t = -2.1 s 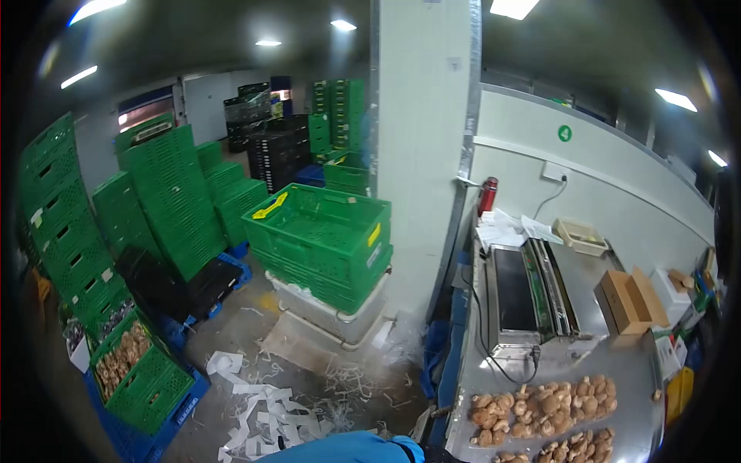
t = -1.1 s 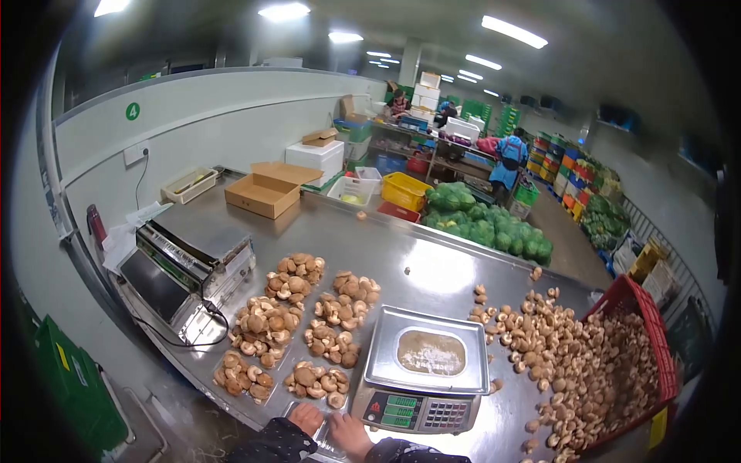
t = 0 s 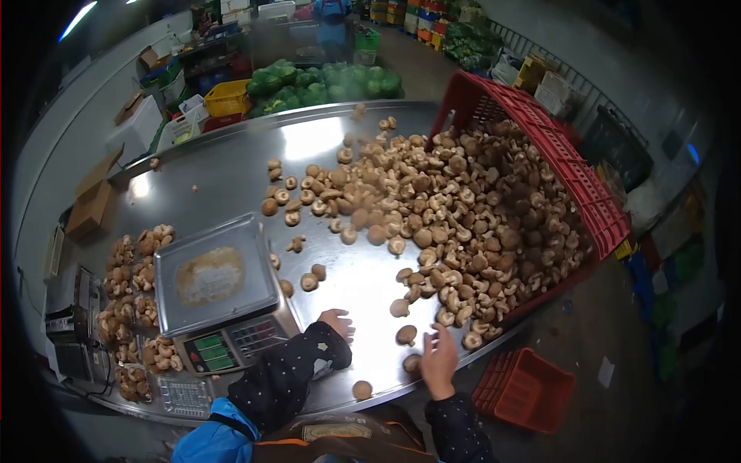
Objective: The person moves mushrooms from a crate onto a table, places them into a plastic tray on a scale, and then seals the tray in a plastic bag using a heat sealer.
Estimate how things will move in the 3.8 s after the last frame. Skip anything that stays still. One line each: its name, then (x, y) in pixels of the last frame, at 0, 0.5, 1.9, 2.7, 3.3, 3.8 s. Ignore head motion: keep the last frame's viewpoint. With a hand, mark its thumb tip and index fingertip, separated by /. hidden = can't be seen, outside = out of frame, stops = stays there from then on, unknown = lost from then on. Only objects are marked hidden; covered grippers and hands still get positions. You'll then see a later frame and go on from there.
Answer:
clear plastic tray for mushrooms: (357, 310) (446, 267) (212, 278) (175, 289) (181, 288) (191, 280)
left hand: (346, 319)/(353, 317) (432, 274)/(436, 269) (188, 269)/(186, 254) (152, 288)/(157, 284) (163, 275)/(159, 267) (196, 276)/(184, 263)
right hand: (422, 339)/(430, 332) (460, 340)/(460, 335) (258, 300)/(250, 271) (205, 331)/(191, 309) (197, 293)/(185, 271) (191, 284)/(189, 260)

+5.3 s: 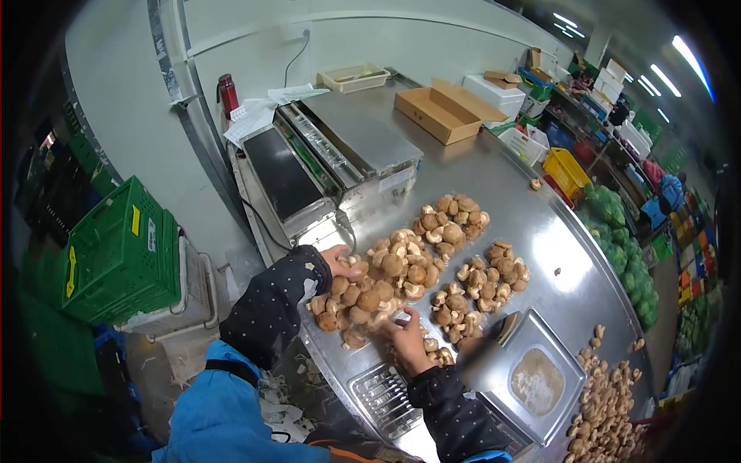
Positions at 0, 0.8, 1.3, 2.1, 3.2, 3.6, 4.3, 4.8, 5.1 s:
clear plastic tray for mushrooms: (367, 300) (361, 284) stops
clear plastic tray for mushrooms: (386, 399) (393, 407) (391, 408) (461, 442) outside outside (564, 442) (536, 401) (537, 404)
left hand: (358, 274)/(345, 249) (407, 400)/(406, 399) (406, 401)/(409, 398) (491, 441)/(512, 420) outside outside (554, 458)/(567, 428) (528, 378)/(531, 360) (536, 373)/(539, 364)
right hand: (387, 325)/(404, 309) (416, 415)/(420, 407) (416, 413)/(420, 410) (491, 450)/(492, 444) outside outside outside/(576, 454) (542, 428)/(567, 400) (548, 422)/(563, 405)

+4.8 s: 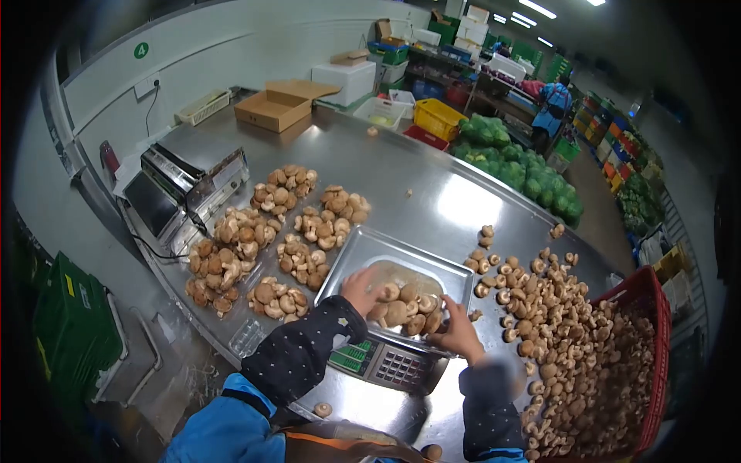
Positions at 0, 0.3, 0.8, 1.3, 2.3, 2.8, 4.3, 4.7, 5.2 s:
clear plastic tray for mushrooms: (405, 309) (405, 312) (407, 312) (401, 310) (404, 310) (402, 311) (278, 191) (277, 210) (279, 196)
clear plastic tray for mushrooms: (249, 339) (249, 339) (249, 339) (249, 339) (249, 339) (249, 339) (249, 339) (249, 339) (269, 357)
left hand: (378, 287)/(376, 271) (381, 279)/(385, 272) (380, 281)/(381, 274) (319, 277)/(329, 282) (390, 317)/(387, 282) (375, 281)/(353, 266) (260, 187)/(256, 171) (260, 198)/(254, 180) (250, 314)/(260, 312)
right hand: (431, 336)/(442, 297) (429, 326)/(439, 304) (436, 330)/(443, 314) (459, 362)/(464, 348) (416, 321)/(431, 285) (448, 308)/(458, 293) (278, 196)/(292, 188) (282, 207)/(298, 200) (270, 315)/(269, 310)

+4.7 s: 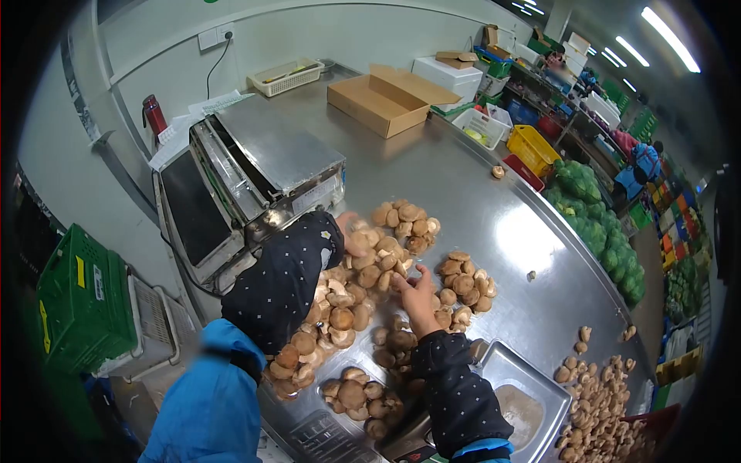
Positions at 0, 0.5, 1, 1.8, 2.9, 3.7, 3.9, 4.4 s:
clear plastic tray for mushrooms: (374, 258) (374, 238) stops
clear plastic tray for mushrooms: (322, 438) (341, 461) (342, 439) (344, 451) outside outside outside outside
left hand: (365, 258)/(354, 214) outside/(364, 459) (345, 446)/(353, 439) (349, 454)/(352, 454) outside outside outside outside
right hand: (395, 277)/(415, 266) (376, 459)/(374, 454) (366, 461)/(375, 454) outside outside outside outside outside

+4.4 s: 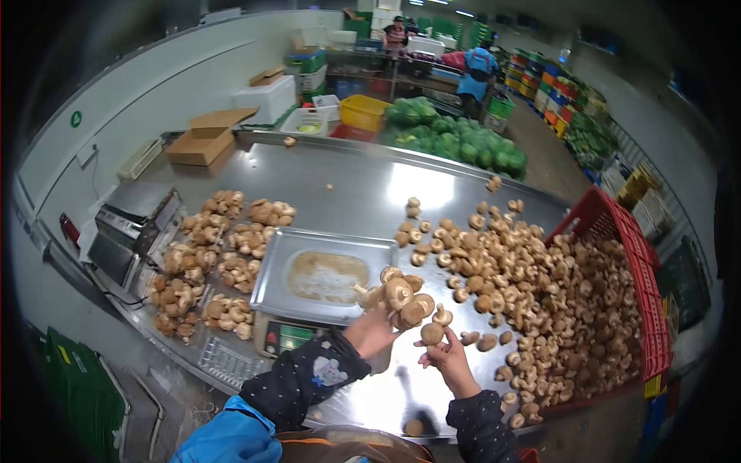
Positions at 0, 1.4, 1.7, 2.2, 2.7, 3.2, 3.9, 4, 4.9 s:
clear plastic tray for mushrooms: (396, 297) (329, 277) (330, 277) (336, 276) (341, 276) (242, 235) (244, 240) (244, 240) (235, 237)
left hand: (394, 318)/(397, 300) (305, 284)/(297, 273) (302, 297)/(302, 283) (312, 302)/(323, 244) (319, 289)/(308, 252) (226, 255)/(217, 211) (234, 262)/(228, 226) (236, 261)/(229, 226) (220, 255)/(211, 222)
right hand: (429, 347)/(433, 326) (473, 356)/(483, 340) (472, 360)/(480, 347) (391, 311)/(402, 277) (379, 291)/(383, 269) (262, 248)/(270, 225) (251, 256)/(269, 241) (252, 257)/(268, 243) (251, 216)/(241, 206)

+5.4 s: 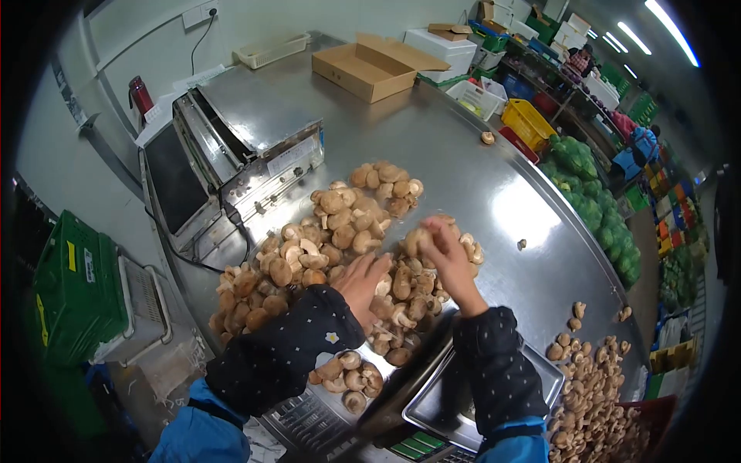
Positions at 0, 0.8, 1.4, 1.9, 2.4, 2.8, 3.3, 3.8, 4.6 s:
left hand: (373, 312)/(386, 256) (324, 421)/(334, 416) (317, 419)/(315, 419) (317, 420)/(323, 415) (322, 416)/(319, 415) (323, 422)/(327, 419) (323, 424)/(323, 422) (325, 420)/(326, 420) (323, 416)/(324, 414)
right hand: (419, 244)/(422, 226) (342, 450)/(345, 439) (342, 438)/(345, 426) (342, 439)/(349, 432) (347, 439)/(348, 428) stops

